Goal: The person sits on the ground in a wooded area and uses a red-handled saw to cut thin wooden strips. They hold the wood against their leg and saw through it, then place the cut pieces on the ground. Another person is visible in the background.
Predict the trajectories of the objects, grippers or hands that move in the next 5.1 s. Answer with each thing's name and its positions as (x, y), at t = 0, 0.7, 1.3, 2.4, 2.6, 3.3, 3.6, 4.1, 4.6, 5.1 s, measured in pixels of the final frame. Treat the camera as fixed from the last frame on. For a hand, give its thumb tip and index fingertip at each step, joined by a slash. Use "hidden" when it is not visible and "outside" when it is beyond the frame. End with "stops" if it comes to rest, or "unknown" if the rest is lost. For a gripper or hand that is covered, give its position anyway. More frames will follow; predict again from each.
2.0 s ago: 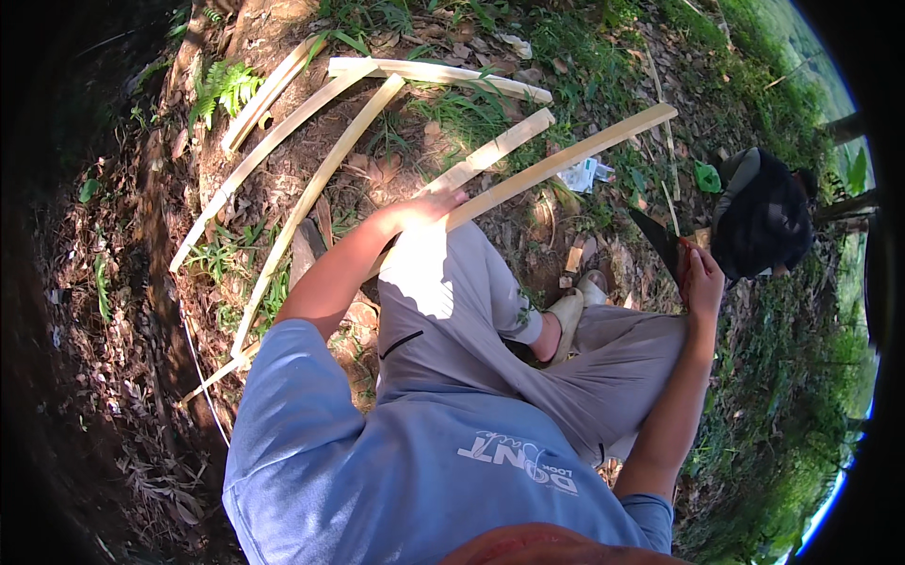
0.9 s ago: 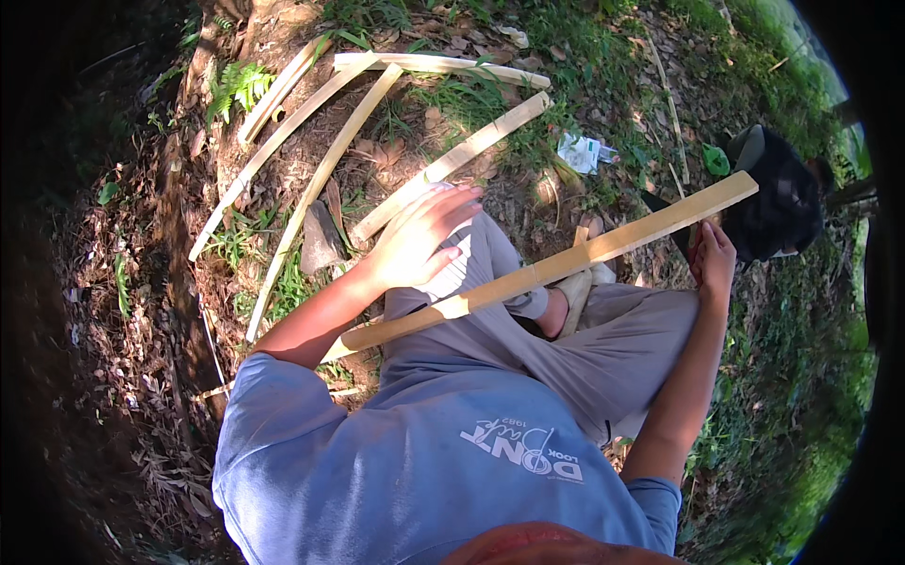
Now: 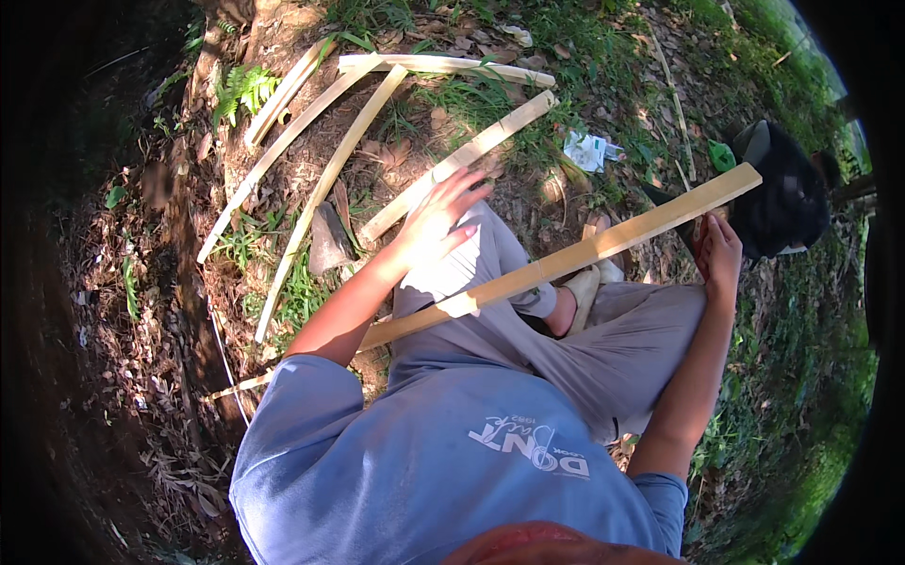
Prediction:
red-handled saw: (689, 233) (709, 193) (747, 250) (743, 241) (744, 245) (744, 246) (745, 247) (744, 241) (739, 254) (732, 232)
left hand: (469, 230)/(483, 197) (577, 212)/(581, 188) (608, 240)/(615, 219) (631, 266)/(637, 246) (636, 275)/(642, 256) (633, 280)/(637, 261) (629, 277)/(631, 257) (573, 225)/(571, 208) (465, 208)/(464, 184) (455, 228)/(459, 187)
right hand: (713, 217)/(702, 211) (706, 202)/(700, 202) (743, 250)/(747, 246) (737, 245)/(741, 239) (737, 248)/(742, 244) (738, 249)/(743, 246) (737, 248)/(742, 246) (737, 244)/(743, 240) (737, 256)/(741, 253) (726, 238)/(733, 235)

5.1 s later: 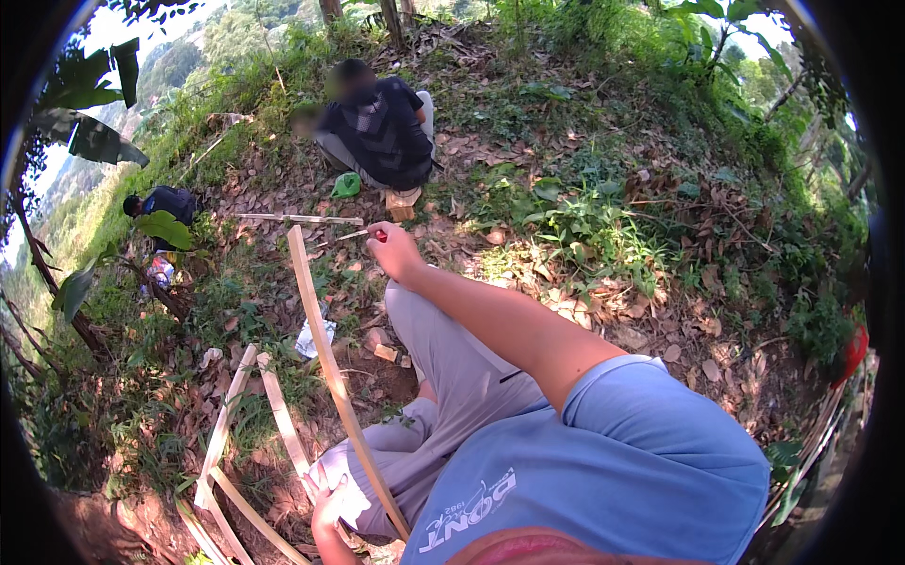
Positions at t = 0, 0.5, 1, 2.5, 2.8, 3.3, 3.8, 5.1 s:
red-handled saw: (365, 233) (369, 233) (543, 62) (608, 70) (543, 120) (345, 268) (323, 422) (333, 379)
long tapered wooden strip: (348, 417) (348, 417) (348, 417) (348, 417) (348, 417) (333, 515) (343, 485) (317, 512)
left hand: (347, 478)/(317, 463) (344, 453)/(318, 445) (316, 445)/(321, 446) (296, 472)/(267, 458) (284, 482)/(291, 477) (370, 470)/(349, 461) (392, 444)/(370, 451) (330, 432)/(327, 442)
right hand: (367, 242)/(370, 231) (367, 238)/(373, 228) (516, 157)/(517, 127) (604, 178)/(614, 142) (596, 197)/(587, 156) (433, 299)/(413, 271) (393, 422)/(375, 419) (414, 384)/(394, 375)

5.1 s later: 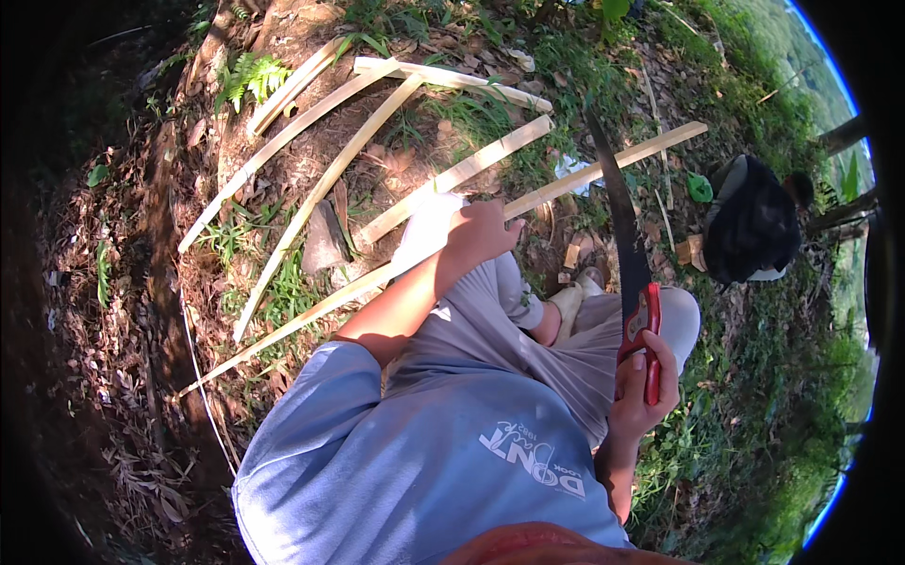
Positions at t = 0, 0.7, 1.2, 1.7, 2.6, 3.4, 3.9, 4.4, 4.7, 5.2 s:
red-handled saw: (632, 261) (577, 233) (531, 160) (517, 151) (516, 153) (510, 144) (510, 146) (513, 149) (517, 158) (523, 175)
long tapered wooden strip: (452, 237) (453, 209) (444, 216) (431, 219) (438, 213) (438, 218) (435, 215) (437, 214) (439, 214) (432, 226)
left hand: (518, 223)/(498, 217) (503, 200)/(494, 194) (503, 200)/(493, 198) (498, 198)/(484, 202) (518, 192)/(495, 203) (516, 189)/(485, 207) (518, 190)/(483, 210) (509, 186)/(481, 204) (511, 186)/(480, 205) (518, 196)/(481, 211)
right hand: (639, 356)/(646, 334) (596, 315)/(599, 295) (557, 211)/(566, 177) (535, 184)/(546, 158) (543, 191)/(544, 167) (536, 173)/(534, 153) (539, 181)/(537, 161) (543, 190)/(541, 169) (547, 195)/(545, 170) (548, 215)/(547, 188)

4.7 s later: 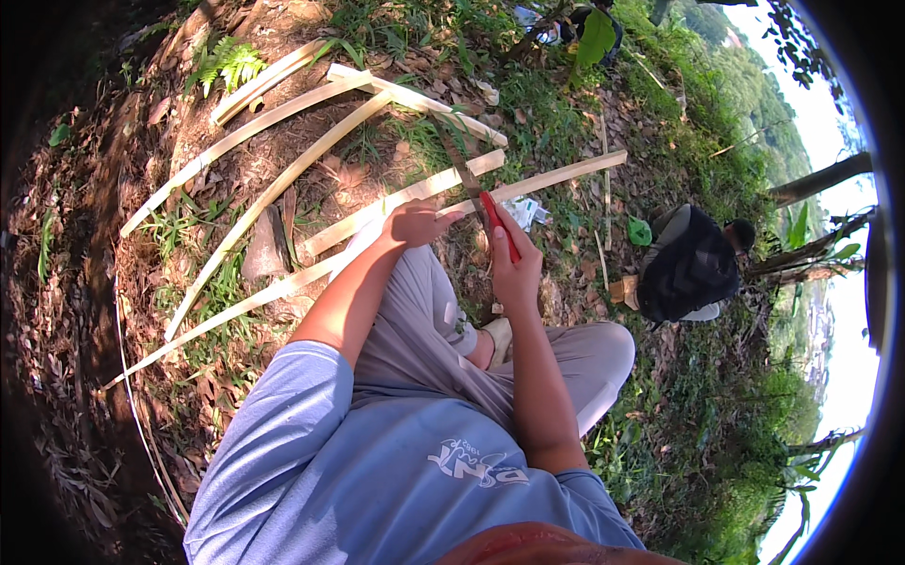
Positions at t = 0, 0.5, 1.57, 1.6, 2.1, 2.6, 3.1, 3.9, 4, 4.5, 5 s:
red-handled saw: (475, 191) (479, 207) (485, 229) (487, 230) (489, 234) (501, 283) (522, 322) (527, 320) (522, 319) (521, 330) (517, 324)
long tapered wooden strip: (397, 236) (393, 244) (390, 244) (390, 243) (388, 245) (395, 240) (393, 239) (432, 218) (426, 218) (415, 217) (414, 222)
left hand: (461, 217)/(427, 231) (467, 227)/(428, 238) (470, 228)/(425, 242) (470, 228)/(425, 242) (471, 228)/(426, 242) (471, 225)/(428, 240) (467, 216)/(429, 232) (475, 232)/(457, 214) (466, 224)/(451, 225) (448, 219)/(446, 213) (442, 210)/(438, 203)
right hand: (499, 229)/(500, 206) (498, 249)/(500, 223) (506, 287)/(510, 260) (506, 289)/(509, 262) (508, 291)/(512, 265) (523, 348)/(527, 319) (548, 396)/(552, 367) (542, 389)/(547, 361) (537, 381)/(540, 352) (527, 393)/(537, 362) (522, 390)/(531, 359)

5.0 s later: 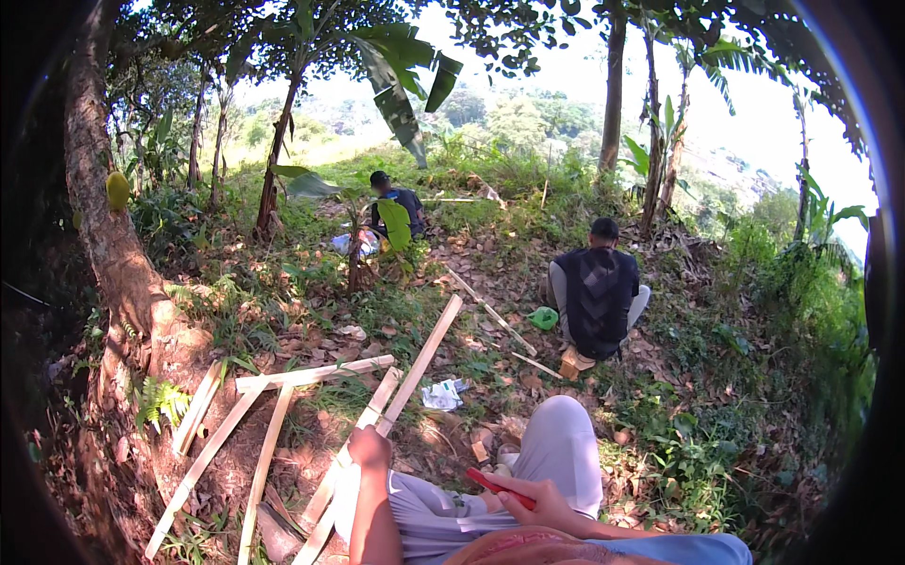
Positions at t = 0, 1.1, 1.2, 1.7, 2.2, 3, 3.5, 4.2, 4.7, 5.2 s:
red-handled saw: (458, 466) (464, 465) (463, 464) (458, 465) (454, 457) (457, 460) (452, 461) (447, 465) (455, 457) (427, 431)
long tapered wooden strip: (365, 459) (363, 467) (320, 519) (320, 519) (320, 519) (320, 519) (320, 519) (333, 500) (354, 478) (356, 476)
left hand: (379, 439)/(373, 436) (408, 472)/(356, 450) (406, 489)/(354, 468) (415, 538)/(353, 517) outside (407, 558)/outside (464, 518)/(429, 494) (362, 497)/(343, 484) (394, 432)/(381, 438) (391, 436)/(380, 444)
right hand: (502, 498)/(490, 477) (511, 494)/(501, 472) (509, 493)/(499, 473) (508, 486)/(499, 464) (500, 468)/(490, 447) (507, 477)/(498, 459) (499, 482)/(491, 463) (493, 488)/(479, 467) (507, 479)/(496, 461) (475, 455)/(465, 435)

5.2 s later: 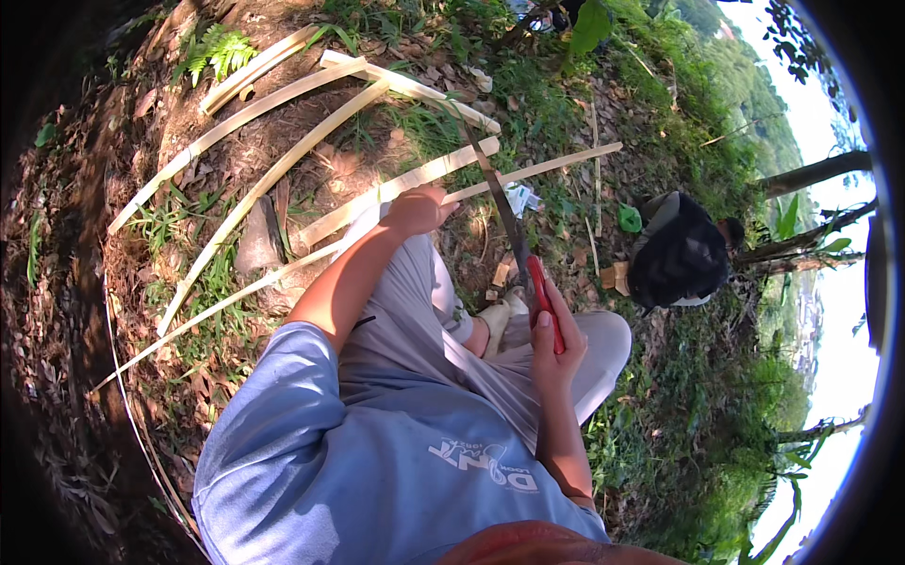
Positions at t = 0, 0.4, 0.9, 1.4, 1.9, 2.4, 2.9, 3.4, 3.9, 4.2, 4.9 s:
red-handled saw: (520, 247) (470, 176) (458, 163) (462, 184) (505, 291) (502, 284) (499, 262) (509, 257) (507, 253) (488, 259) (469, 188)
left hand: (457, 207)/(438, 205) (455, 213)/(434, 203) (452, 213)/(430, 205) (443, 207)/(431, 204) (442, 208)/(430, 200) (446, 198)/(430, 186) (431, 201)/(425, 198) stops
right hand: (542, 315)/(550, 286) (495, 221)/(498, 197) (480, 197)/(483, 178) (481, 227)/(480, 204) (531, 353)/(532, 327) (530, 349)/(530, 318) (526, 313)/(526, 284) (540, 305)/(541, 274) (532, 303)/(534, 273) (518, 309)/(518, 277) (495, 221)/(497, 197)

